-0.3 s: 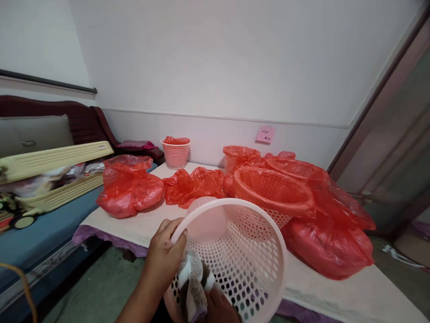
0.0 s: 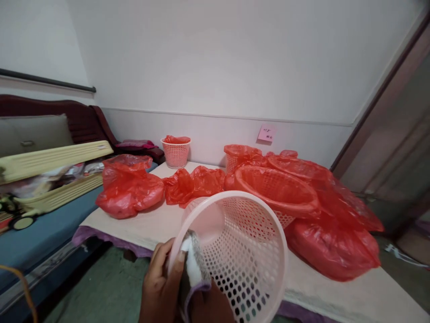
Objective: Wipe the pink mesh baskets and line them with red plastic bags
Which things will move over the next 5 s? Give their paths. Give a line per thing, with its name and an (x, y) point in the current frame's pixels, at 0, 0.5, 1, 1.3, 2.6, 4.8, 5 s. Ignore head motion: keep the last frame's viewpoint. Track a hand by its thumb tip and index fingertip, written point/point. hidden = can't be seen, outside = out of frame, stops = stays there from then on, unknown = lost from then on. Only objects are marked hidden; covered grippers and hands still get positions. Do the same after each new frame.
empty pink mesh basket: (227, 251) (229, 259) (234, 260) (236, 263) (235, 266) (237, 274) (238, 276)
striped cleaning cloth: (193, 271) (198, 264) (201, 258) (200, 261) (212, 292) (244, 291) (236, 290)
left hand: (182, 248)/(181, 238) (182, 258)/(183, 242) (184, 264)/(187, 250) (186, 267)/(190, 251) (186, 245)/(191, 233) (187, 255)/(193, 240) (187, 249)/(193, 234)

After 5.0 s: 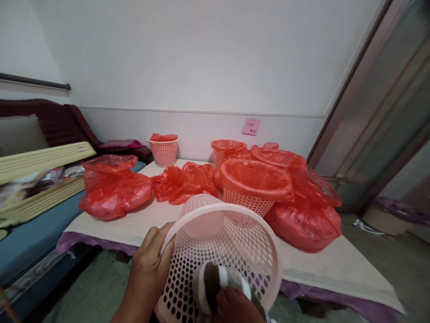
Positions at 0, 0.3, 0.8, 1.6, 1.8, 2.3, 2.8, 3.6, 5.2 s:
empty pink mesh basket: (218, 256) (206, 253) (206, 238) (213, 244) (213, 246) (210, 247) (209, 252) (211, 252) (215, 248)
striped cleaning cloth: (222, 271) (212, 272) (181, 253) (189, 241) (192, 247) (196, 262) (189, 278) (175, 253) (208, 280)
left hand: (171, 239)/(177, 224) (171, 230)/(177, 216) (163, 245)/(163, 232) (171, 252)/(174, 235) (169, 255)/(172, 238) (163, 245)/(167, 233) (167, 228)/(172, 219) (160, 244)/(161, 238) (175, 221)/(179, 216)

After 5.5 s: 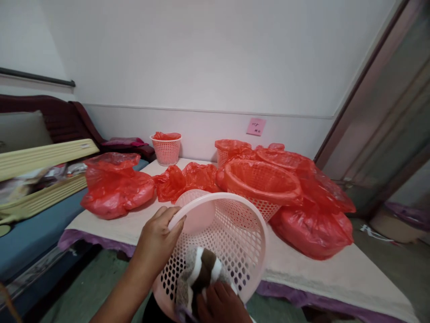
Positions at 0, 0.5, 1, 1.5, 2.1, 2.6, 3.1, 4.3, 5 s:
empty pink mesh basket: (212, 249) (213, 251) (213, 254) (221, 250) (215, 259) (211, 249) (213, 246) (205, 257) (205, 256)
striped cleaning cloth: (200, 278) (181, 260) (212, 224) (195, 255) (206, 251) (190, 280) (219, 263) (207, 218) (221, 217)
left hand: (182, 216)/(185, 211) (170, 245)/(173, 233) (177, 243)/(183, 229) (189, 250)/(195, 233) (179, 227)/(185, 220) (176, 210)/(180, 207) (182, 206)/(186, 204) (177, 229)/(185, 219) (180, 218)/(186, 214)
right hand: (201, 295)/(199, 294) (170, 310)/(172, 288) (214, 233)/(212, 225) (193, 254)/(188, 248) (219, 260)/(213, 260) (201, 303)/(203, 305) (218, 291)/(219, 287) (216, 220)/(212, 210) (237, 222)/(228, 212)

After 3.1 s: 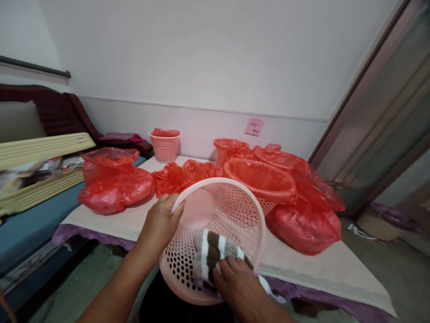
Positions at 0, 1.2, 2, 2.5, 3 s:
empty pink mesh basket: (212, 240) (206, 250) (205, 250) (207, 247) (209, 244)
striped cleaning cloth: (216, 257) (205, 214) (220, 213) (204, 254) (208, 220)
left hand: (183, 201)/(187, 201) (178, 224)/(186, 215) (181, 213)/(187, 210) (179, 211)/(183, 207) (177, 219)/(185, 210)
right hand: (216, 283)/(216, 280) (214, 217)/(211, 207) (235, 218)/(227, 208) (216, 270)/(206, 263) (210, 204)/(210, 198)

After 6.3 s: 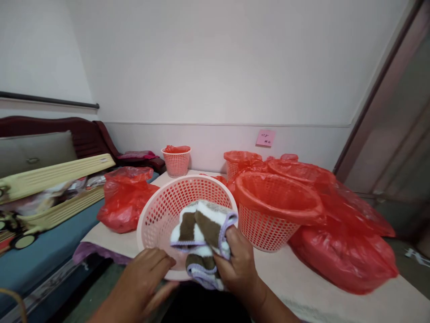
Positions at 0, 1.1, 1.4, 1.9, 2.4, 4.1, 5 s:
empty pink mesh basket: (185, 224) (182, 251) (183, 242) (185, 247) (189, 244) (176, 247) (180, 239)
striped cleaning cloth: (204, 238) (232, 224) (216, 240) (229, 239) (236, 241) (222, 239) hidden
left hand: (171, 284)/(177, 267) (186, 273)/(190, 259) (193, 267)/(190, 249) (193, 265)/(188, 246) (207, 256)/(203, 247) unknown
right hand: (214, 248)/(209, 228) (236, 243)/(228, 224) (217, 268)/(207, 246) (222, 259)/(222, 241) (226, 257)/(227, 243) (205, 259)/(209, 250) unknown

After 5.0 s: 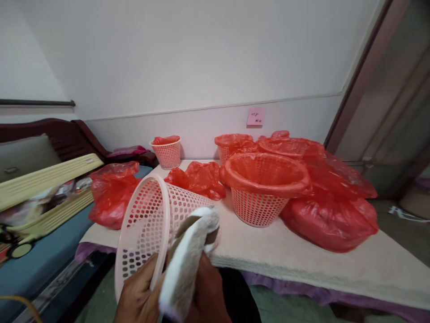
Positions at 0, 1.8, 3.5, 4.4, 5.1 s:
empty pink mesh basket: (161, 229) hidden (185, 230) (169, 233) (173, 228)
striped cleaning cloth: hidden (232, 242) (221, 255) (191, 267) (199, 257)

